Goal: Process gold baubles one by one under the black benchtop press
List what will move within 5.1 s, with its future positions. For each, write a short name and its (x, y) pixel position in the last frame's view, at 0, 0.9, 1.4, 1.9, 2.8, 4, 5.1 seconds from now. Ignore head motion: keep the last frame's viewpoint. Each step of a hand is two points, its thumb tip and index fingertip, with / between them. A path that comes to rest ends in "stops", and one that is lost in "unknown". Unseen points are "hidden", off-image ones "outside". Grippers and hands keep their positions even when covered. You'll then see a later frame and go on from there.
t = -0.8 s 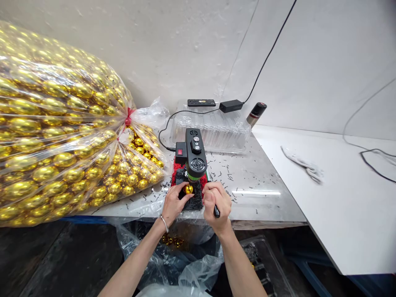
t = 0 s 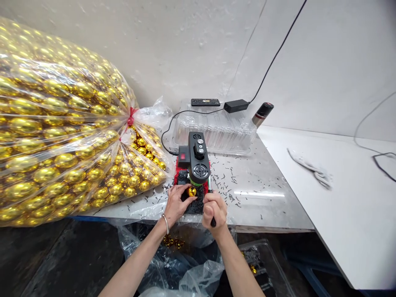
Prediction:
black press lever handle: (213, 220) (225, 212) (221, 214) (221, 216) (220, 216) (220, 218) (212, 221)
gold bauble: (192, 191) (190, 225) hidden hidden hidden hidden hidden
gold bauble: hidden hidden hidden hidden (175, 192) (189, 190) (192, 192)
left hand: (194, 195)/(192, 186) (193, 230)/(192, 214) (165, 162)/(161, 164) unknown
right hand: (209, 208)/(202, 211) (217, 192)/(211, 207) (215, 197)/(208, 210) (214, 197)/(208, 209) (214, 197)/(209, 210) (212, 199)/(206, 211) (210, 208)/(202, 211)

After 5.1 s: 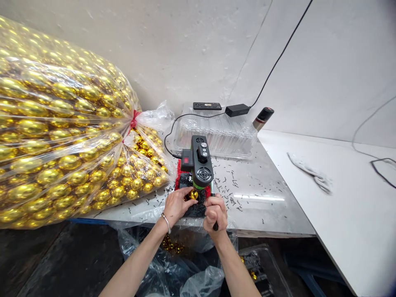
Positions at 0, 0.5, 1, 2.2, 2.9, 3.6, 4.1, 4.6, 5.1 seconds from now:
black press lever handle: (215, 224) (231, 217) (226, 221) (225, 221) (224, 222) (216, 224) (213, 224) (231, 218) (226, 221)
gold bauble: (194, 195) (192, 194) (187, 240) hidden hidden hidden hidden hidden hidden
gold bauble: hidden hidden (173, 258) (185, 200) (193, 195) (194, 194) (195, 194) (193, 195) hidden
left hand: (197, 200)/(197, 195) (196, 200)/(193, 190) (181, 238)/(183, 242) (190, 204)/(186, 192) (195, 198)/(194, 190) (196, 198)/(194, 189) (196, 198)/(194, 189) (195, 199)/(194, 189) (188, 250)/(193, 246)
right hand: (213, 211)/(205, 214) (220, 199)/(213, 211) (219, 201)/(212, 214) (216, 201)/(211, 211) (216, 203)/(210, 215) (212, 209)/(205, 215) (212, 211)/(204, 214) (220, 200)/(214, 213) (218, 201)/(213, 215)

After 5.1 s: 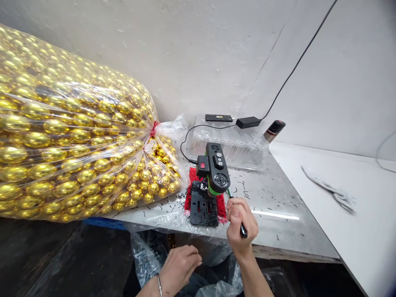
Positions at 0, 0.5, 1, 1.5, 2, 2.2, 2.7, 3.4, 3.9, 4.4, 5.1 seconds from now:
black press lever handle: (243, 230) (241, 229) (242, 231) (242, 231) (241, 231) (241, 231) (241, 231) (232, 234) (233, 234) (229, 234) (242, 231)
gold bauble: hidden hidden hidden (181, 173) (195, 197) (201, 200) (205, 203) (206, 204) (205, 203) (205, 203) (206, 257)
left hand: (199, 261)/(204, 257) (172, 170)/(172, 169) (179, 173)/(178, 170) (180, 171)/(184, 167) (199, 199)/(196, 193) (205, 203)/(202, 195) (206, 207)/(205, 196) (207, 209)/(206, 198) (207, 209)/(206, 199) (207, 209)/(206, 200) (209, 254)/(205, 259)
right hand: (234, 209)/(229, 223) (233, 210)/(228, 222) (234, 211)/(227, 222) (233, 211)/(227, 221) (232, 210)/(226, 220) (232, 211)/(226, 220) (232, 211)/(226, 222) (227, 218)/(220, 225) (228, 218)/(221, 224) (226, 221)/(218, 224) (233, 210)/(228, 223)

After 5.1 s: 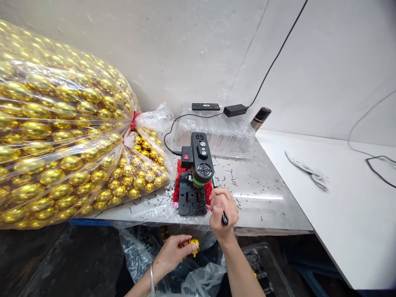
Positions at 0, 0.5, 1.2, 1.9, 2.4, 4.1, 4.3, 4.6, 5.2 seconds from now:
black press lever handle: (224, 219) (222, 218) (221, 220) (214, 221) (230, 208) (223, 217) (222, 215) (222, 217) (227, 213)
gold bauble: hidden (179, 223) (192, 193) (193, 193) (191, 194) hidden hidden hidden hidden
left hand: (197, 241)/(194, 246) (185, 228)/(187, 212) (194, 196)/(193, 187) (196, 197)/(194, 189) (195, 200)/(192, 190) (171, 159)/(167, 158) unknown
right hand: (216, 199)/(211, 212) (215, 200)/(210, 213) (213, 201)/(209, 212) (212, 210)/(204, 212) (221, 191)/(215, 206) (216, 197)/(210, 208) (216, 198)/(210, 208) (216, 198)/(210, 210) (218, 195)/(213, 207)

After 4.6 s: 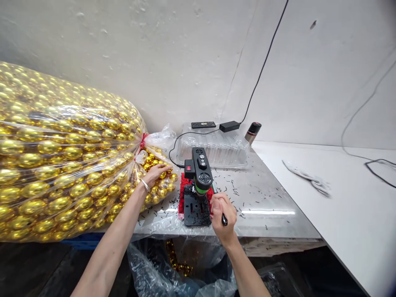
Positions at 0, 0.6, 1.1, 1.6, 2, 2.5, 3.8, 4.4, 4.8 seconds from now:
black press lever handle: (223, 219) (226, 215) (226, 216) (224, 220) (218, 225) (223, 222) (227, 215) (225, 219) (218, 226)
gold bauble: hidden (184, 198) (195, 204) (197, 204) (198, 204) (198, 204) hidden hidden hidden
gold bauble: hidden (175, 209) hidden hidden hidden hidden (189, 200) (198, 204) (198, 204)
left hand: (173, 167)/(170, 168) (183, 197)/(183, 192) (197, 206)/(196, 198) (200, 207)/(198, 200) (200, 208)/(197, 201) (200, 207)/(197, 199) (192, 199)/(187, 196) (200, 207)/(198, 199) (200, 207)/(198, 199)
right hand: (217, 203)/(212, 214) (218, 199)/(214, 211) (217, 201)/(212, 210) (216, 205)/(211, 215) (215, 214)/(208, 218) (218, 206)/(212, 215) (218, 199)/(213, 210) (217, 204)/(212, 213) (215, 214)/(208, 218)

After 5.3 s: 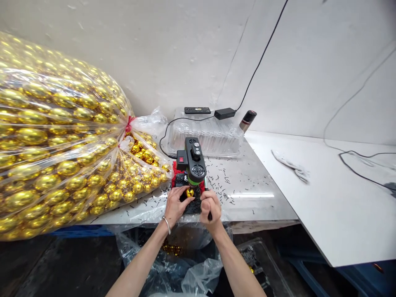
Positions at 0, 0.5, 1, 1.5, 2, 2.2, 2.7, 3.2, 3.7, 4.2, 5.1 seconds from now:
black press lever handle: (209, 215) (221, 204) (218, 208) (218, 209) (218, 209) (218, 208) (218, 209) (217, 211) (217, 211) (211, 214) (222, 204)
gold bauble: (190, 193) (189, 231) hidden hidden hidden hidden hidden hidden hidden hidden hidden
gold bauble: hidden hidden hidden hidden (161, 179) (174, 189) (188, 192) (183, 191) (189, 192) (190, 193) (189, 207)
gold bauble: hidden hidden hidden hidden (151, 191) (166, 200) hidden hidden hidden hidden (179, 212)
left hand: (193, 195)/(191, 187) (192, 239)/(191, 223) (164, 167)/(161, 169) unknown
right hand: (207, 201)/(201, 207) (213, 187)/(209, 201) (212, 192)/(207, 203) (211, 193)/(207, 204) (211, 192)/(206, 203) (211, 192)/(206, 202) (210, 193)/(206, 204) (210, 195)/(205, 205) (210, 195)/(205, 205) (207, 201)/(201, 207) (214, 188)/(209, 200)

